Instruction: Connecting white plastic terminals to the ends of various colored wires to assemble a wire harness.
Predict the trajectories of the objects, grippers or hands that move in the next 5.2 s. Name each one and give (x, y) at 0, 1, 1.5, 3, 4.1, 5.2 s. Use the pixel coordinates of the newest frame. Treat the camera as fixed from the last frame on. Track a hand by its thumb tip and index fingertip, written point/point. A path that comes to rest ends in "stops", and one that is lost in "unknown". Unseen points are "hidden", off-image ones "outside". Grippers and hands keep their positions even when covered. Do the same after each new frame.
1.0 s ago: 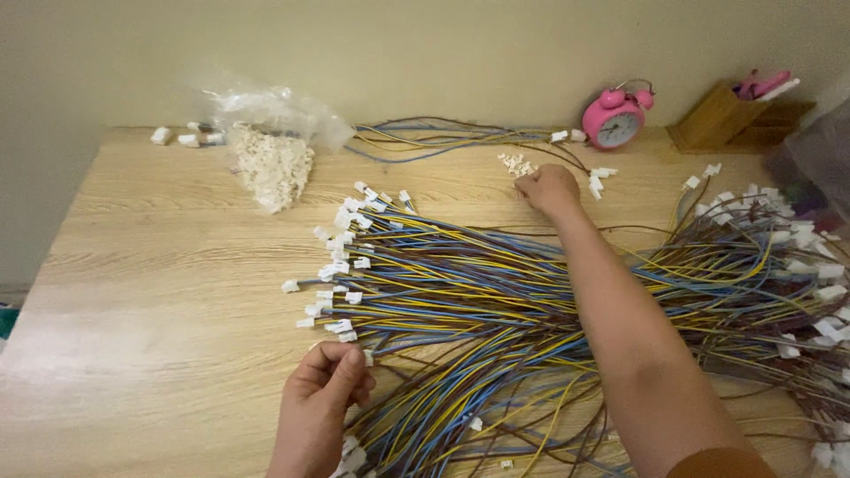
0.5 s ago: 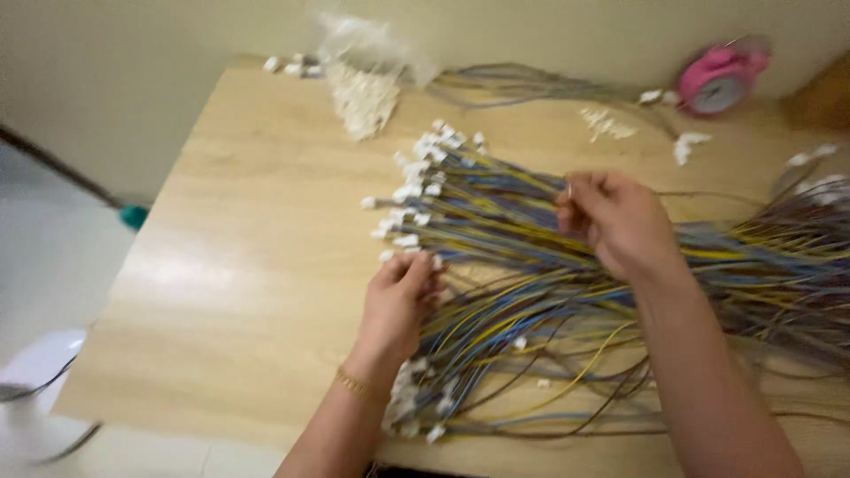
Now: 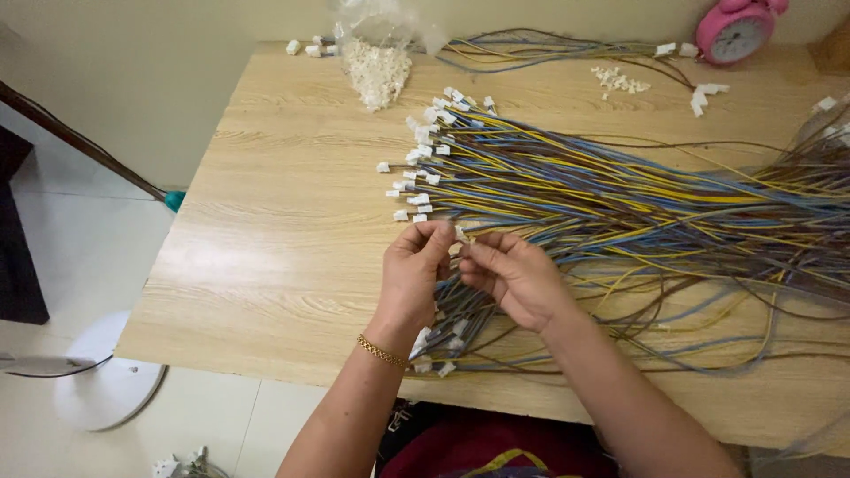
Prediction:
colored wire set with white connector: hidden hidden hidden hidden (456, 191) (479, 224)
small white plastic terminal clip: hidden hidden hidden hidden (535, 189) (500, 251)
left hand: (445, 225)/(450, 230) (458, 242)/(459, 248) (455, 239)/(459, 245) (443, 185)/(440, 178) (450, 192)/(459, 184) (474, 219)/(480, 213)
right hand: (479, 246)/(470, 243) (480, 252)/(474, 253) (484, 250)/(473, 252) (578, 166)/(579, 162) (552, 182)/(539, 176) (502, 256)/(496, 242)

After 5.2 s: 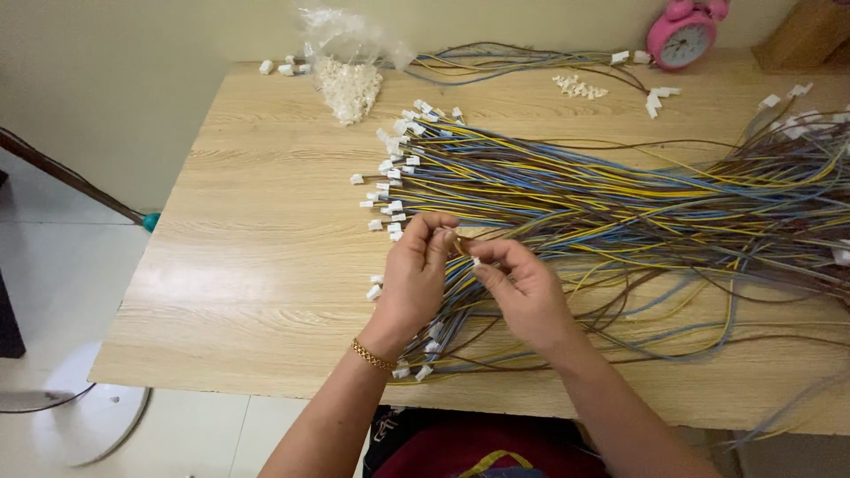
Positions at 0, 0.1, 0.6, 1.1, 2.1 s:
small white plastic terminal clip: (475, 262) (474, 254) (470, 245) hidden hidden
left hand: (448, 232)/(454, 226) (452, 234)/(459, 228) (446, 241)/(450, 229) (453, 249)/(455, 240) (454, 248)/(456, 239)

